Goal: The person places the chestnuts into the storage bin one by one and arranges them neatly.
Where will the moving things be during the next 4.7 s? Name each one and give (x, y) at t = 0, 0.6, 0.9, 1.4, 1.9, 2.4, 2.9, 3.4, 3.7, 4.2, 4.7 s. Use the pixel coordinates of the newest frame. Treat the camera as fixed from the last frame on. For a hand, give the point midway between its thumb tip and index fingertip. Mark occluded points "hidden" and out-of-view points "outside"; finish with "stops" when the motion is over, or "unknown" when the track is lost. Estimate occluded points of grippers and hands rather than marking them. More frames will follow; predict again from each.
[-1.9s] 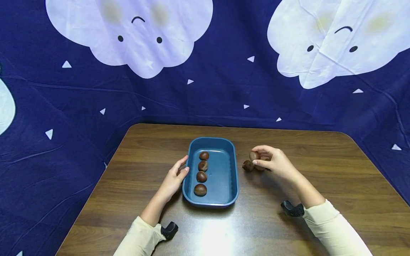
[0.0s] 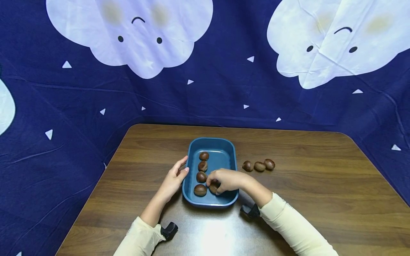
brown chestnut: (270, 164) (270, 164) (270, 164) (270, 164) (270, 164) (269, 164) (267, 163) (265, 156) (255, 151) (223, 157) (214, 168)
right hand: (212, 191) (208, 186) (209, 177) (243, 158) (271, 157) (270, 161) (269, 163) (267, 157) (257, 152) (224, 157) (214, 169)

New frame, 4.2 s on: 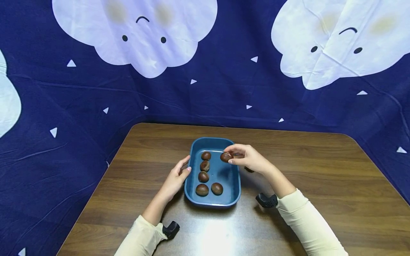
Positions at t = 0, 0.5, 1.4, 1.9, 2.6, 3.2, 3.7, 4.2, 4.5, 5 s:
brown chestnut: (226, 157) (217, 168) (218, 176) stops
brown chestnut: (262, 167) (262, 167) (262, 167) (262, 167) (262, 167) (262, 167) (262, 167) (262, 167) (262, 165) (254, 156)
right hand: (227, 157) (216, 169) (215, 177) (213, 171) (227, 160) (257, 161) (261, 165) (261, 166) (261, 164) (252, 156)

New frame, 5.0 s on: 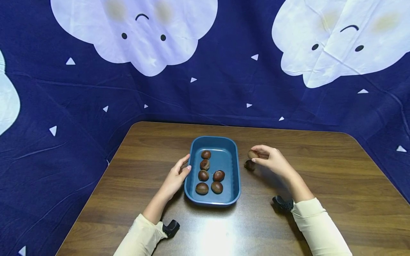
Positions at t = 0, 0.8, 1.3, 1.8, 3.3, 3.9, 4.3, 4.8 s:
brown chestnut: (254, 154) (223, 153) (215, 155) (215, 162) (216, 164) stops
right hand: (252, 155) (222, 154) (213, 156) (213, 161) (220, 152) (243, 154) (248, 161) (249, 166)

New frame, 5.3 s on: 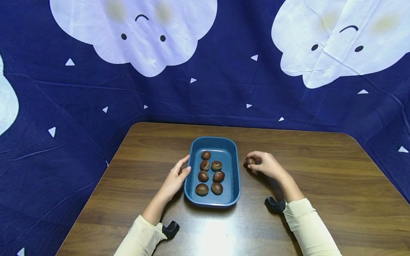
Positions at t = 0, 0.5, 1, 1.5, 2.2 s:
brown chestnut: (250, 162) (245, 148) (228, 145) (217, 148) (216, 154)
right hand: (248, 162) (243, 148) (226, 145) (215, 149) (213, 155)

